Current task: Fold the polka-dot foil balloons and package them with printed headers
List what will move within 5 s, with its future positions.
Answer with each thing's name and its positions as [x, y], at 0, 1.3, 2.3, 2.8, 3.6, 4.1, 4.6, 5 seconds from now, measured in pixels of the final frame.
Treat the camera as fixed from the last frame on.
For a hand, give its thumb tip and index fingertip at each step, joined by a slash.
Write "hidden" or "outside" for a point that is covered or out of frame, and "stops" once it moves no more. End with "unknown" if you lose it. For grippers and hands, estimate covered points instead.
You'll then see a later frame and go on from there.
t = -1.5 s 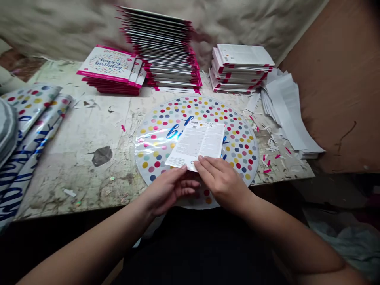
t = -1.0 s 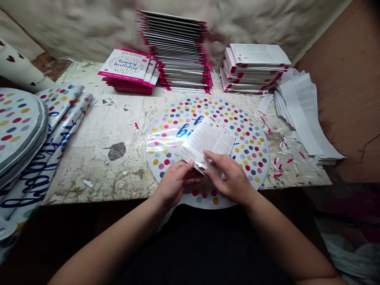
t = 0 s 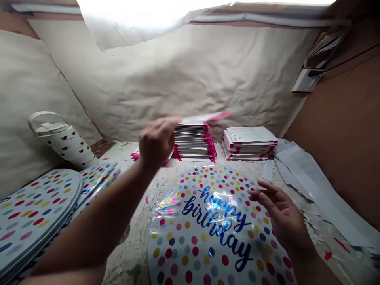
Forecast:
white and pink printed balloon packet: [199, 119] [189, 123] stops
polka-dot happy birthday foil balloon: [218, 226] [220, 230] [218, 232] [215, 223] [212, 205] stops
left hand: [177, 132]/[184, 124] outside [171, 254]/[172, 209] [159, 274]/[181, 261] [198, 243]/[198, 218] [202, 250]/[203, 221] [233, 255]/[221, 218] [233, 255]/[218, 217]
right hand: [262, 195]/[260, 183] outside outside [300, 277]/[280, 246] [264, 202]/[271, 210] [218, 247]/[221, 217] [263, 210]/[256, 198] [272, 233]/[261, 213]

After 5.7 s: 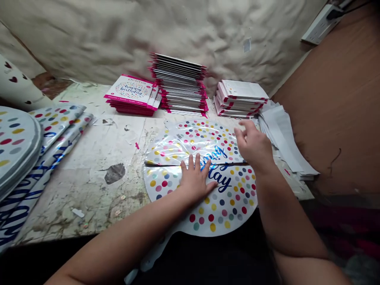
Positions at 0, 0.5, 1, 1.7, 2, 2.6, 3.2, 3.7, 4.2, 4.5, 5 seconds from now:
polka-dot happy birthday foil balloon: [199, 151] [198, 150] [178, 148] [179, 137] [224, 93] [189, 182] [195, 182] [198, 184] [192, 182] [197, 185] [206, 154]
right hand: [236, 135]/[237, 130] [229, 145]/[242, 137] [169, 180]/[161, 164] [188, 148]/[183, 148] [248, 123]/[241, 112] [210, 196]/[198, 192] [230, 169]/[224, 155] [231, 175]/[235, 160] [212, 195]/[204, 194] [226, 194]/[215, 192] [239, 153]/[239, 149]

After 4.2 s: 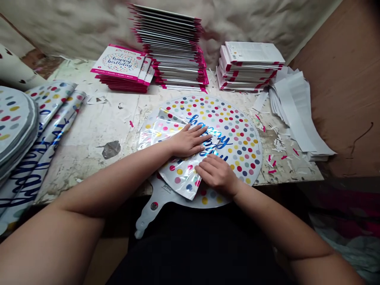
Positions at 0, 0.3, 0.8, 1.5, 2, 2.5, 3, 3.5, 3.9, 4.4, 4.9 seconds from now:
polka-dot happy birthday foil balloon: [184, 160] [188, 162] [198, 131] [187, 147] [190, 153] [187, 155] [184, 144] [180, 141] [182, 142] [184, 142] [204, 167]
left hand: [203, 148]/[211, 137] [202, 145]/[207, 131] [200, 150]/[202, 146] [157, 104]/[163, 96] [212, 141]/[218, 131] [211, 143]/[219, 132] [190, 130]/[194, 120] [193, 170]/[194, 150] [191, 173]/[189, 151] [183, 163]/[188, 147] [189, 173]/[199, 170]
right hand: [203, 172]/[195, 171] [217, 171]/[206, 169] [233, 128]/[234, 124] [212, 169]/[203, 166] [213, 163]/[223, 139] [210, 167]/[202, 165] [215, 140]/[217, 152] [212, 131]/[212, 137] [206, 143]/[214, 127] [207, 170]/[193, 165] [216, 172]/[203, 171]

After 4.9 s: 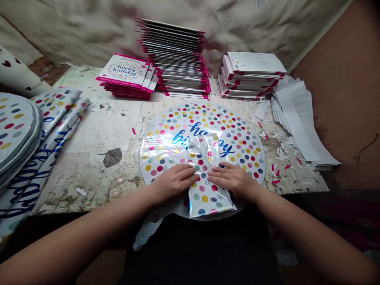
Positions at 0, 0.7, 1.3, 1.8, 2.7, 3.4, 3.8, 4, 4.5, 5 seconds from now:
polka-dot happy birthday foil balloon: [207, 176] [205, 153] [201, 148] [198, 145] [213, 196] [259, 138] [254, 141] [248, 134] [242, 129] [225, 117]
white and pink printed balloon packet: [256, 63] [256, 63] [256, 63] [256, 63] [213, 149] [207, 160] [210, 159] [212, 162] [212, 155] [224, 130]
left hand: [191, 182]/[202, 179] [195, 149]/[189, 153] [201, 153]/[194, 132] [196, 148]/[195, 139] [191, 201]/[198, 200] [234, 150]/[234, 148] [239, 157]/[236, 154] [240, 156]/[239, 150] [240, 150]/[237, 148] unknown
right hand: [219, 182]/[206, 180] [216, 150]/[217, 156] [203, 152]/[210, 136] [211, 132]/[216, 115] [215, 162]/[214, 170] [262, 142]/[263, 143] [259, 146]/[256, 147] [253, 140]/[250, 141] [249, 147]/[247, 122] [231, 140]/[237, 119]

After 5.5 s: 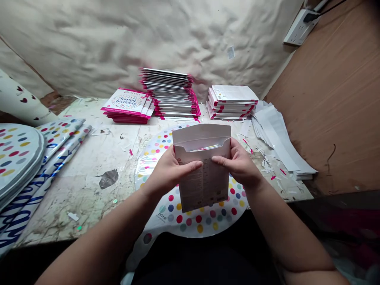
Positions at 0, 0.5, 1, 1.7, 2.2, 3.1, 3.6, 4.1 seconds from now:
white and pink printed balloon packet: [203, 170] [206, 197] [210, 200] [202, 180] [204, 173] [205, 170] [198, 169] [194, 173]
left hand: [203, 163]/[198, 144] [191, 173]/[191, 181] [194, 179]/[194, 188] [193, 204]/[199, 212] [188, 203]/[195, 183] [180, 190]/[186, 188] [189, 186]/[189, 188] [183, 180]/[183, 180]
right hand: [216, 157]/[215, 141] [208, 158]/[205, 161] [202, 172]/[197, 176] [271, 203]/[277, 210] [204, 200]/[210, 177] [216, 198]/[205, 185] [207, 199]/[197, 190] [221, 173]/[217, 172]

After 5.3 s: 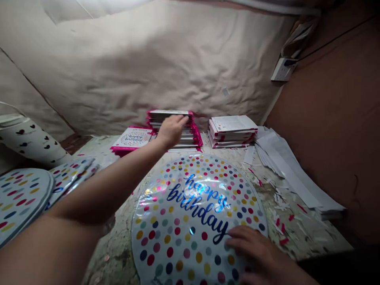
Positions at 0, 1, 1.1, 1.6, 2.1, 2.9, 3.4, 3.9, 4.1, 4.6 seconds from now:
polka-dot happy birthday foil balloon: [198, 206] [201, 209] [201, 207] [200, 209] [199, 188] [196, 193] [195, 190] [173, 188] [168, 187] [172, 180]
left hand: [181, 134]/[187, 129] [192, 262]/[192, 262] [160, 255]/[168, 249] [147, 253]/[168, 238] unknown
right hand: [242, 260]/[227, 237] [216, 263]/[208, 250] [219, 250]/[209, 247] [263, 244]/[250, 222] [246, 187]/[249, 194] [200, 220]/[202, 199] [249, 196]/[243, 187] [159, 212]/[150, 209] [163, 213]/[155, 204] [177, 187]/[176, 188]

